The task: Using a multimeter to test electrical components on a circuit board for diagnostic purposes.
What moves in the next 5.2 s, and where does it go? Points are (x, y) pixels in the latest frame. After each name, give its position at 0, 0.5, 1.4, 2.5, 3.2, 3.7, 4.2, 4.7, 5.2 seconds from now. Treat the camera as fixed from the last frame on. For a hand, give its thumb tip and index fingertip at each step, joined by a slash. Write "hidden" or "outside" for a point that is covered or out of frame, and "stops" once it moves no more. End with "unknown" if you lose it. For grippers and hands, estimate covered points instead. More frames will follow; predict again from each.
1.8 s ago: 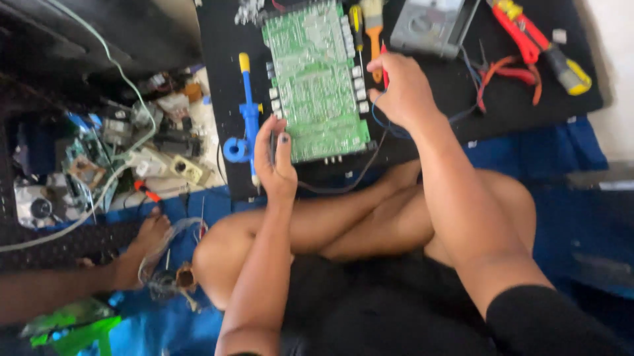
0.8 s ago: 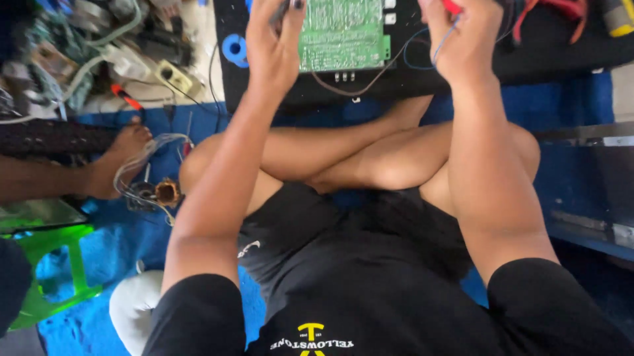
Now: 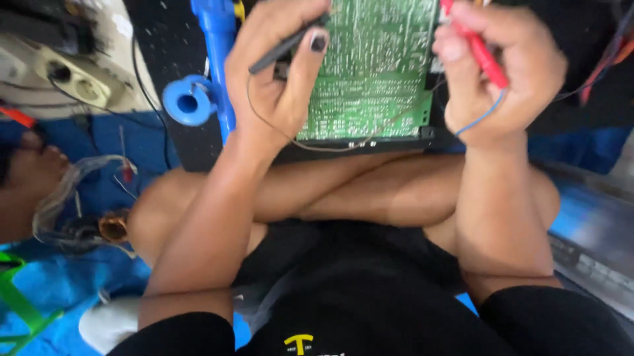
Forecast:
red multimeter probe: (475, 46) outside (428, 60) (403, 102) (454, 40) (434, 54) (472, 61) (513, 46) (402, 76)
black multimeter probe: (287, 45) outside (278, 47) (263, 28) (288, 38) (294, 39) (314, 52) (308, 46) (313, 53)
left hand: (319, 42)/(322, 11) outside (305, 34)/(306, 15) (293, 21)/outside (313, 35)/(313, 17) (315, 45)/(313, 30) (327, 57)/(327, 47) (328, 51)/(325, 39) (328, 63)/(324, 53)
right hand: (451, 39)/(463, 21) outside (404, 48)/(405, 34) (389, 109)/(391, 93) (440, 42)/(448, 17) (420, 55)/(418, 42) (460, 52)/(461, 42) (496, 49)/(510, 26) (384, 75)/(385, 66)

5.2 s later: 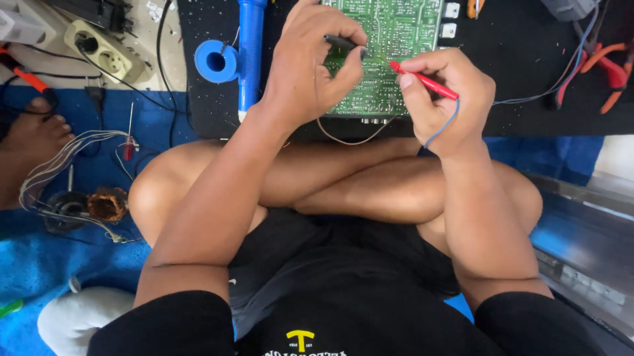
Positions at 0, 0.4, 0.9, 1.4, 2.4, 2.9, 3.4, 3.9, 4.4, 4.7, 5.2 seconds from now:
red multimeter probe: (424, 80) (421, 80) (418, 73) (416, 72) (421, 71) (419, 70) (419, 69) (420, 70) (419, 69) stops
black multimeter probe: (344, 44) (347, 46) (342, 37) (347, 40) (347, 39) (348, 38) stops
left hand: (356, 56)/(356, 45) (357, 59)/(359, 46) (356, 49)/(356, 37) (359, 51)/(360, 38) (361, 50)/(363, 38) (363, 46)/(363, 38) (363, 46)/(363, 38) (364, 47)/(364, 38) (363, 41)/(366, 28) stops
right hand: (406, 77)/(409, 69) (402, 76)/(404, 70) (402, 73)/(404, 65) (399, 71)/(401, 62) (404, 72)/(405, 61) (401, 68)/(402, 57) stops

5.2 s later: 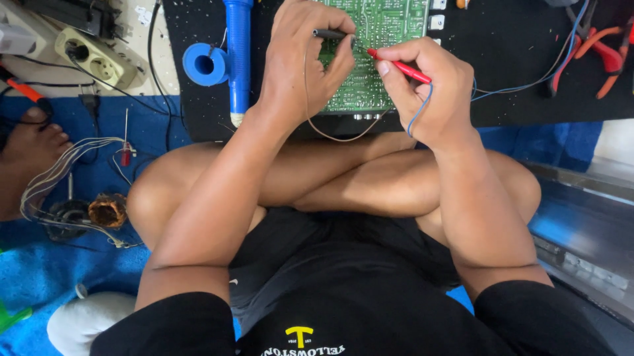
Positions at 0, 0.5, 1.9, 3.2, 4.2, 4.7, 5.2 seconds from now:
red multimeter probe: (400, 66) (401, 68) (418, 63) (406, 90) (472, 81) (510, 76) (452, 94)
black multimeter probe: (333, 35) (335, 34) (334, 47) (317, 52) hidden hidden hidden
left hand: (347, 43)/(349, 31) (347, 42)/(350, 31) (350, 58)/(350, 44) (338, 60)/(332, 46) (313, 54)/(315, 48) (321, 65)/(317, 71) (339, 80)/(334, 74)
right hand: (383, 67)/(384, 57) (383, 69)/(384, 59) (402, 60)/(406, 49) (388, 90)/(390, 84) unknown

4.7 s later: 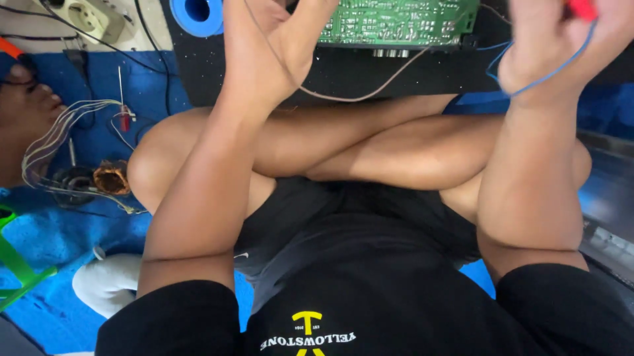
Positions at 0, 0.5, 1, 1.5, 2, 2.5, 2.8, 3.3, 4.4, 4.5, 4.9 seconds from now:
red multimeter probe: (580, 8) (501, 33) (486, 40) (454, 51) (447, 55) (460, 45) (461, 44) (454, 43) (443, 13) (449, 10) outside
black multimeter probe: hidden hidden hidden (353, 10) (351, 7) (358, 8) (358, 11) (358, 15) outside outside outside
left hand: outside (358, 11)/(352, 2) (369, 14)/outside (374, 25)/(372, 2) (373, 27)/outside (375, 27)/(378, 5) (376, 30)/(380, 8) (375, 31)/(377, 13) (358, 10)/outside outside outside
right hand: outside (461, 23)/(470, 12) (453, 38)/(457, 26) (425, 49)/(430, 39) (424, 48)/(426, 41) (429, 42)/(433, 38) (432, 39)/(436, 33) (426, 41)/(428, 32) (420, 22)/(420, 16) (421, 12)/(422, 8) outside

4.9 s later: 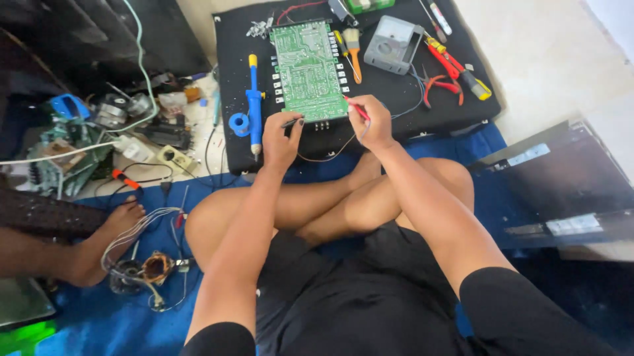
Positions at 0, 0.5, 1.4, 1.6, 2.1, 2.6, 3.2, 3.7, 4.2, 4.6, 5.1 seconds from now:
red multimeter probe: (358, 109) (354, 97) (349, 123) (345, 132) (339, 144) (339, 146) (339, 147) (337, 145) (336, 146) (343, 138) (341, 140)
black multimeter probe: (291, 122) (284, 108) (285, 115) (292, 121) (294, 128) (298, 132) (303, 136) (297, 134) stops
left hand: (300, 121)/(300, 118) (291, 104)/(294, 98) (296, 116)/(294, 109) (302, 121)/(299, 115) (303, 132)/(301, 127) (307, 137)/(303, 131) stops
right hand: (351, 107)/(348, 103) (346, 98)/(344, 91) (342, 126)/(341, 118) (336, 134)/(336, 127) (331, 145)/(329, 137) (332, 147)/(331, 143) (331, 147)/(330, 144) (331, 148)/(329, 143) (330, 148)/(328, 142) (335, 141)/(333, 137) (333, 141)/(331, 138)

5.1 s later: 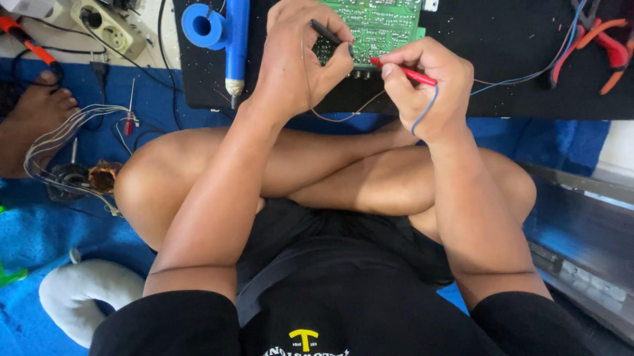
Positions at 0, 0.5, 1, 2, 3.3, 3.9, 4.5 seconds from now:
black multimeter probe: (330, 36) (331, 35) (331, 38) (331, 35) (334, 36) (334, 37) (341, 44)
right hand: (389, 69)/(387, 62) (387, 69)/(386, 63) (387, 72)/(385, 65) (392, 72)/(391, 67) (390, 77)/(390, 71) (402, 71)/(400, 65) (402, 70)/(399, 66)

